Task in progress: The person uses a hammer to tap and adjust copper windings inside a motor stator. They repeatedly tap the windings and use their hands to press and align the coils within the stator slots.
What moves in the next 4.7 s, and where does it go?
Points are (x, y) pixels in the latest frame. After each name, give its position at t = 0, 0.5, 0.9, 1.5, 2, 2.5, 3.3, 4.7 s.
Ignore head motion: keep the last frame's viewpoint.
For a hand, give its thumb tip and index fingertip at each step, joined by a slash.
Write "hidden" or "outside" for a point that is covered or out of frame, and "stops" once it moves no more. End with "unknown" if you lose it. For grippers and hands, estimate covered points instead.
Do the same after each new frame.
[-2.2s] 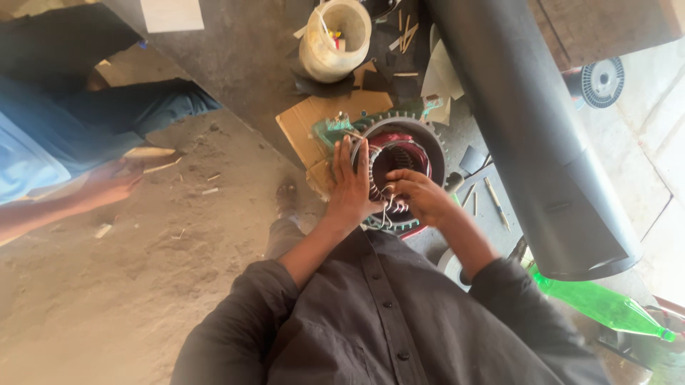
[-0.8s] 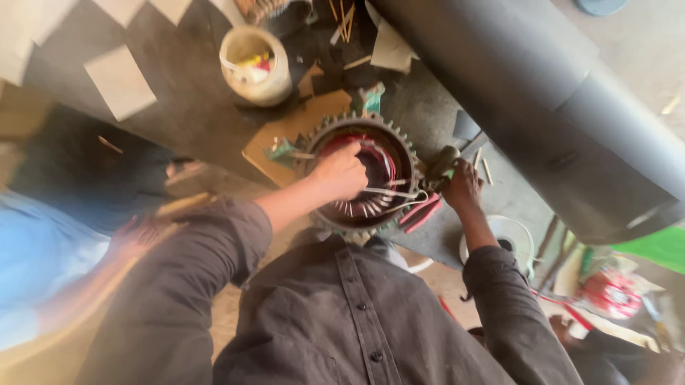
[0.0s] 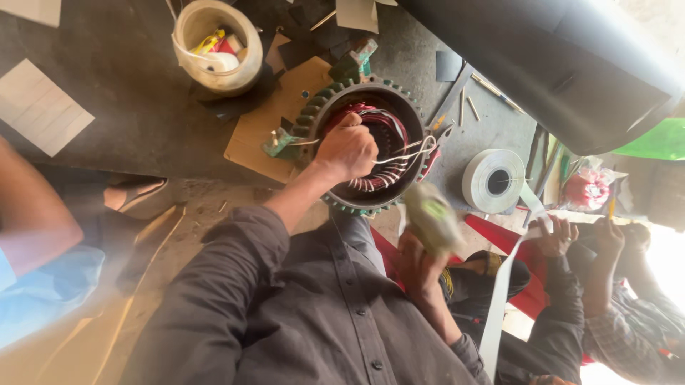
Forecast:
hammer with green handle: (430, 222) (420, 200) (439, 214) (390, 206) (380, 167) (443, 144) (387, 152) (410, 132)
white binding cord: (405, 155) (407, 153) (409, 153) (406, 154) (377, 203) (387, 209) (387, 200) (399, 198)
left hand: (368, 151)/(358, 159) (380, 147)/(369, 158) (377, 150)/(370, 157) (376, 149)/(370, 156) (391, 245)/(383, 213) (395, 253)/(383, 213) (407, 254)/(397, 221) (418, 252)/(397, 212)
right hand: (398, 224)/(406, 226) (408, 216)/(413, 222) (405, 225)/(408, 224) (396, 219)/(392, 217) (390, 178)/(392, 188) (398, 188)/(404, 173) (392, 172)/(389, 176) (398, 169)/(401, 182)

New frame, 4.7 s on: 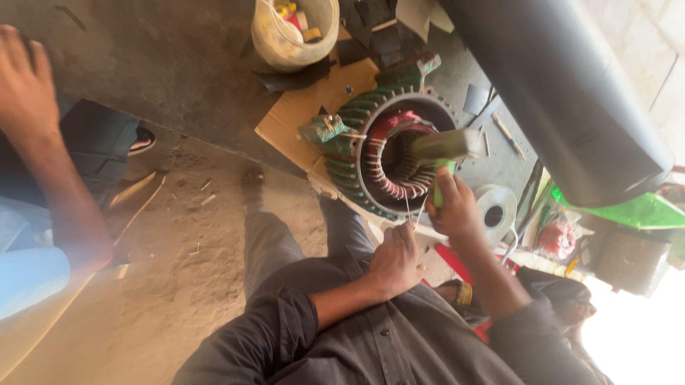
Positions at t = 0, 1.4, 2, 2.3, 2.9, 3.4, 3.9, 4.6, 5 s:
hammer with green handle: (445, 152) (442, 125) (442, 135) (433, 127) (453, 180) (464, 172) (465, 159) (468, 114) (468, 114)
white binding cord: (414, 212) (416, 198) (412, 206) (414, 205) (417, 202) (402, 209) (399, 229) (410, 247) (381, 197)
left hand: (422, 266)/(411, 225) (431, 249)/(409, 214) (417, 250)/(408, 224) (425, 258)/(409, 223) (428, 242)/(410, 219) (404, 253)/(390, 225) (419, 277)/(414, 275) (427, 317)/(431, 289) (385, 207)/(385, 187)
right hand: (423, 184)/(420, 197) (433, 178)/(436, 157) (423, 170)/(424, 187) (430, 170)/(438, 164) (438, 200)/(438, 204) (448, 196)/(447, 193) (458, 169)/(476, 167) (401, 174)/(391, 175) (416, 154)/(412, 166)

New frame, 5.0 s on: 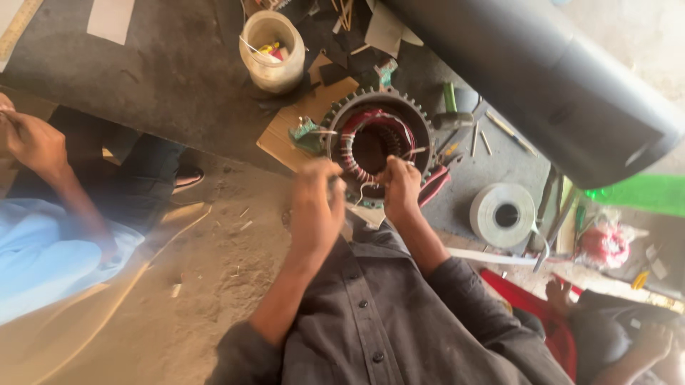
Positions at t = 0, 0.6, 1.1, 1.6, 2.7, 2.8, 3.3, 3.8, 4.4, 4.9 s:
white binding cord: (365, 190) (371, 196) (380, 200) (375, 191) (393, 190) (391, 190) (391, 185) (390, 187) (423, 211) (389, 184)
left hand: (350, 188)/(344, 167) (364, 160)/(355, 126) (372, 178)/(359, 132) (375, 176)/(373, 169) (388, 178)/(368, 142) (388, 176)/(367, 143) (385, 180)/(368, 146) (387, 182)/(368, 147) (387, 184)/(381, 171) (383, 184)/(378, 176)
right hand: (393, 149)/(389, 159) (371, 140)/(374, 163) (369, 143)/(371, 163) (372, 199)/(378, 206) (390, 177)/(400, 172) (385, 181)/(396, 175) (387, 159)/(393, 143) (385, 173)/(393, 156) (473, 223)/(463, 222) (394, 187)/(400, 182)

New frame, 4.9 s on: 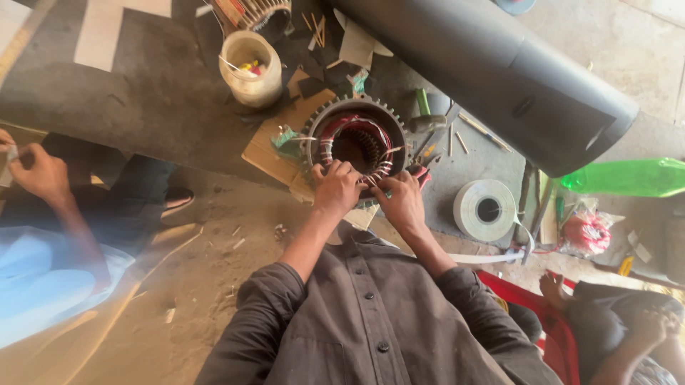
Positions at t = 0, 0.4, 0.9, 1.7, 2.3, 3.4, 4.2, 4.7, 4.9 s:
white binding cord: (370, 186) (368, 182) (367, 178) (372, 195) (371, 200) hidden (373, 190) (389, 185) (389, 186)
left hand: (365, 186)/(360, 180) (367, 185)/(361, 179) (366, 182)/(355, 160) (345, 166)/(320, 138) (345, 179)/(320, 128) (373, 176)/(326, 131) (371, 182)/(320, 131) (366, 183)/(320, 133) (364, 182)/(319, 135)
right hand: (376, 188)/(381, 183) (374, 180)/(375, 187) (372, 156)/(376, 171) (338, 145)/(349, 161) (349, 161)/(364, 178) (353, 176)/(363, 174) (369, 177)/(366, 175) (379, 151)/(377, 134) (399, 174)/(405, 141)

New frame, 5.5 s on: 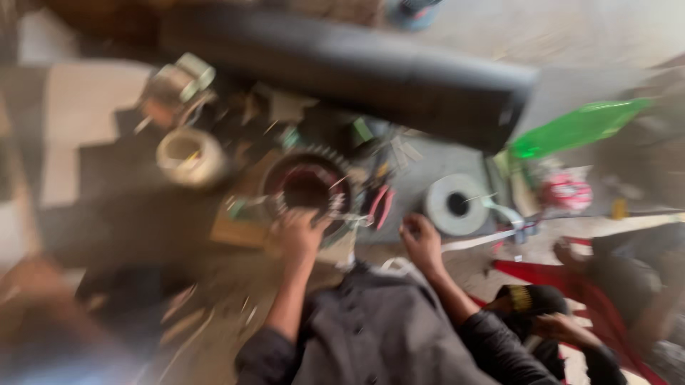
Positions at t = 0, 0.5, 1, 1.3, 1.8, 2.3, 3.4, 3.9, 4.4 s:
hammer with green handle: (367, 139) (367, 139) (367, 139) (367, 139) (367, 139) (367, 139) (364, 144) (368, 158) (374, 222)
white binding cord: (353, 218) (333, 217) (330, 217) (329, 218) (321, 223) (353, 229) (330, 193) (333, 199) (344, 198)
left hand: (332, 218)/(318, 209) (334, 221)/(318, 211) (334, 223)/(313, 210) (334, 222)/(309, 210) (336, 222)/(318, 205) (343, 236)/(333, 235) (329, 193)/(322, 218) (327, 213)/(314, 215) (336, 191)/(328, 201)
right hand: (399, 225)/(404, 214) (338, 212)/(336, 203) (318, 197)/(313, 202) (314, 178)/(312, 191) (312, 208)/(321, 216) (373, 231)/(375, 235) (357, 149)/(351, 151) (375, 149)/(368, 147) (374, 236)/(374, 241)

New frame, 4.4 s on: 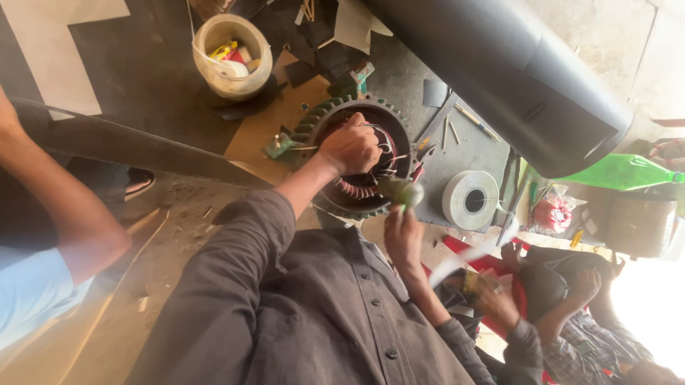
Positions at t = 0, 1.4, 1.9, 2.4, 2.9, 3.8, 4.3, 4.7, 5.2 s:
hammer with green handle: (401, 196) (414, 198) (388, 201) (368, 164) (430, 131) (383, 137) (383, 123) (446, 102) (441, 149)
white binding cord: (385, 163) (381, 173) (381, 170) (371, 209) (383, 198) (397, 192) (398, 188) (386, 192) (372, 209)
left hand: (379, 151)/(365, 158) (380, 144)/(366, 152) (380, 143)/(365, 150) (406, 248)/(394, 219) (413, 248)/(401, 218) (434, 239)/(413, 206) (434, 235)/(411, 203) (421, 235)/(398, 208) (406, 246)/(388, 225)
right hand: (402, 213)/(396, 216) (397, 215)/(399, 209) (396, 209)/(398, 199) (390, 155)/(382, 175) (402, 153)/(393, 170) (396, 155)/(415, 169) (391, 146)/(404, 146) (434, 123)/(440, 137) (431, 160)/(449, 151)

